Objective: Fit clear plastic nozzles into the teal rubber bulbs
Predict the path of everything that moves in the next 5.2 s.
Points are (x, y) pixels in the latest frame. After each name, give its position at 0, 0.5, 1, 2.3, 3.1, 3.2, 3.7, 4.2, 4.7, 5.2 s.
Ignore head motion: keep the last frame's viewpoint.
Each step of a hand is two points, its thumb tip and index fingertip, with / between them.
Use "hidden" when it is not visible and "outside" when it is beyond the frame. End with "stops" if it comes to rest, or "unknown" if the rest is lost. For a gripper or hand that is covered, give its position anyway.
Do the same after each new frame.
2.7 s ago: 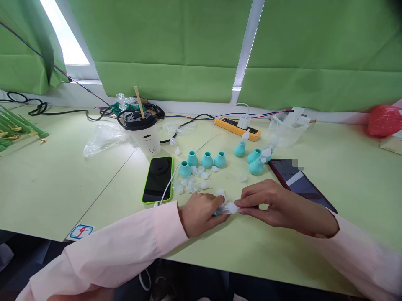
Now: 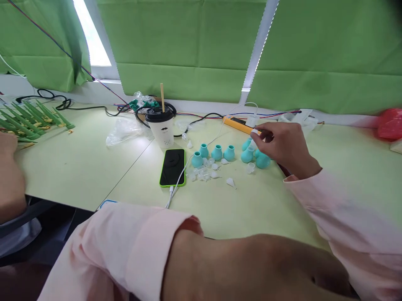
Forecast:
clear plastic nozzle collar: hidden hidden hidden (222, 168) (234, 197) (237, 195) (233, 187) stops
right hand: (252, 135)/(253, 131) (216, 161)/(209, 157) (214, 165)/(214, 169) (225, 169)/(225, 167) (234, 202)/(231, 196) (236, 198)/(233, 191) (234, 190)/(233, 187) stops

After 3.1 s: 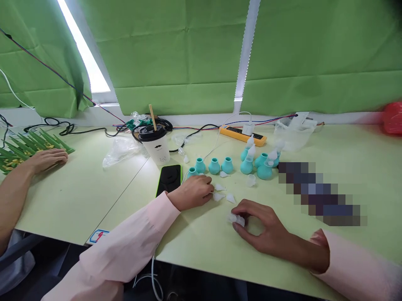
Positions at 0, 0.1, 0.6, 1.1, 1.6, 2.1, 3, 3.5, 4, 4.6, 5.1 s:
clear plastic nozzle collar: (237, 219) (240, 216) (234, 206) (234, 206) (233, 208) (236, 209) (234, 206) (229, 195) (227, 193) (227, 194) (229, 197)
teal rubber bulb: (227, 166) (227, 166) (227, 166) (227, 166) (227, 166) (227, 166) (227, 166) (227, 166) (227, 166) (241, 165) (256, 208)
left hand: (211, 193)/(209, 194) (217, 193)/(214, 193) (233, 200)/(231, 208) (234, 202)/(233, 205) (237, 202)/(233, 206) (239, 207)/(238, 204) (235, 210)/(235, 207) (229, 192)/(232, 190) (229, 197)/(231, 190) (228, 195)/(231, 190) (232, 200)/(233, 194)
right hand: (237, 224)/(233, 217) (239, 219)/(235, 212) (236, 211)/(235, 206) (235, 212)/(233, 207) (235, 213)/(232, 208) (236, 214)/(234, 210) (252, 198)/(252, 185) (251, 186)/(246, 177) (234, 172)/(232, 160) (231, 166)/(237, 162) (248, 212)/(249, 203)

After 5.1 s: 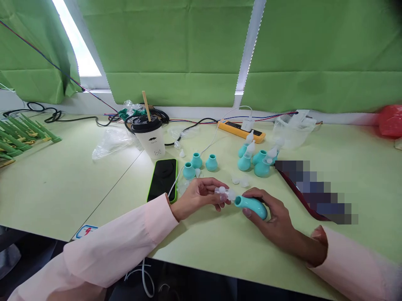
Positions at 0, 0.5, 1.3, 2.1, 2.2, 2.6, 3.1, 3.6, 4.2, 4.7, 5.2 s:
clear plastic nozzle collar: (225, 195) (228, 202) (228, 202) (226, 203) (231, 196) (246, 192) (239, 199) (236, 199) (234, 200) (234, 202) (234, 205)
teal rubber bulb: (252, 207) (252, 213) (251, 211) (249, 214) (252, 206) (254, 205) (252, 206) (257, 208) (255, 210) (253, 211) (253, 213)
translucent pointed nozzle tip: hidden hidden hidden hidden hidden (215, 192) (220, 191) (225, 190) (226, 191) (225, 195) (225, 199)
left hand: (229, 199)/(230, 191) (232, 206)/(234, 200) (233, 211)/(236, 202) (234, 218)/(240, 197) (228, 208)/(234, 186) (217, 195)/(222, 186) (218, 186)/(225, 175) (224, 190)/(222, 186) (225, 193)/(227, 187) (227, 199)/(226, 194) (226, 203)/(227, 200)
right hand: (244, 210)/(245, 201) (238, 217)/(242, 204) (238, 218)/(239, 199) (242, 213)/(234, 204) (244, 204)/(238, 197) (245, 203)/(251, 195) (243, 209)/(243, 198) (241, 207)/(241, 199) (241, 209)/(240, 199) (240, 213)/(239, 201) (238, 215)/(239, 209)

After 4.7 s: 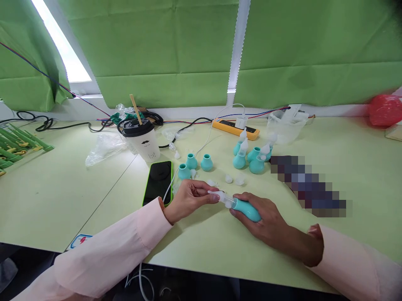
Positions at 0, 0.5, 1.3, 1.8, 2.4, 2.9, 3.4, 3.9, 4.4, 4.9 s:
clear plastic nozzle collar: (229, 201) (229, 205) (268, 161) (259, 169) stops
teal rubber bulb: (247, 210) (248, 211) (265, 175) (253, 177) stops
translucent pointed nozzle tip: (219, 196) (219, 200) (268, 148) (262, 160) stops
clear plastic nozzle collar: (240, 181) (240, 181) (240, 181) (240, 181) (240, 181) (236, 192) (233, 204) (229, 216) (230, 207) (230, 202)
left hand: (221, 199)/(221, 194) (220, 203)/(221, 200) (212, 186)/(216, 183) (210, 187)/(215, 187) (204, 186)/(214, 180) (217, 203)/(226, 187) (211, 191)/(218, 184) (214, 191)/(213, 195) (216, 194)/(217, 189) (221, 196)/(222, 192)
right hand: (235, 212)/(234, 201) (233, 215)/(234, 208) (264, 167)/(268, 165) (255, 173)/(259, 169) (254, 182)/(258, 173) (244, 190)/(228, 183) (238, 194)/(231, 188) (228, 215)/(223, 210) (230, 210)/(227, 197) (231, 208)/(230, 196)

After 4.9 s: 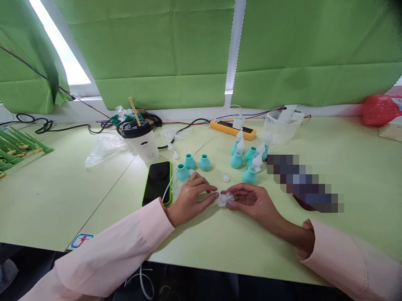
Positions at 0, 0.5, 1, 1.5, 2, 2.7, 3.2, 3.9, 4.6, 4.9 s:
teal rubber bulb: (182, 172) (182, 172) (182, 172) (182, 172) (182, 172) (182, 172) (182, 172) (182, 172) (183, 170) (199, 182)
left hand: (218, 194)/(219, 191) (222, 202)/(226, 197) (219, 203)/(224, 197) (225, 215)/(229, 198) (224, 214)/(227, 203) (224, 211)/(226, 202) (222, 212)/(224, 203) (206, 194)/(212, 181) (186, 169)/(182, 168) (201, 188)/(202, 178)
right hand: (228, 206)/(226, 195) (226, 210)/(227, 197) (227, 210)/(228, 198) (226, 208)/(228, 199) (225, 210)/(226, 201) (226, 211)/(229, 201) (226, 212)/(227, 203) (228, 201)/(229, 193) (230, 197)/(232, 192) (231, 199)/(235, 191)

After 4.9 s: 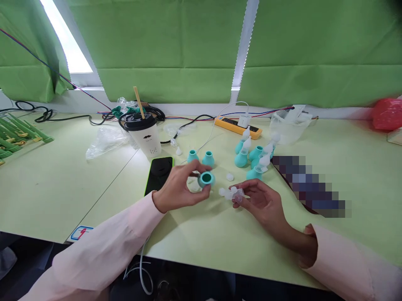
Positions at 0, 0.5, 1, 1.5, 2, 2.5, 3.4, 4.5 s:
clear plastic nozzle collar: (234, 195) (235, 197) (234, 199) (231, 198) (230, 199) (232, 198) (232, 202) (231, 204)
teal rubber bulb: (205, 180) (211, 199) (211, 199) (211, 199) (211, 200) (212, 202) (213, 206) (217, 210)
left hand: (206, 185)/(207, 175) (222, 209)/(221, 196) (224, 210)/(220, 197) (225, 209)/(224, 195) (227, 211)/(222, 199) (225, 210)/(222, 201) (226, 213)/(222, 208) (228, 215)/(223, 201)
right hand: (237, 198)/(241, 191) (239, 203)/(243, 192) (236, 207)/(238, 196) (235, 206)/(235, 196) (234, 208)/(236, 200) (234, 205)/(241, 202) (232, 203)/(245, 214) (231, 195)/(242, 216)

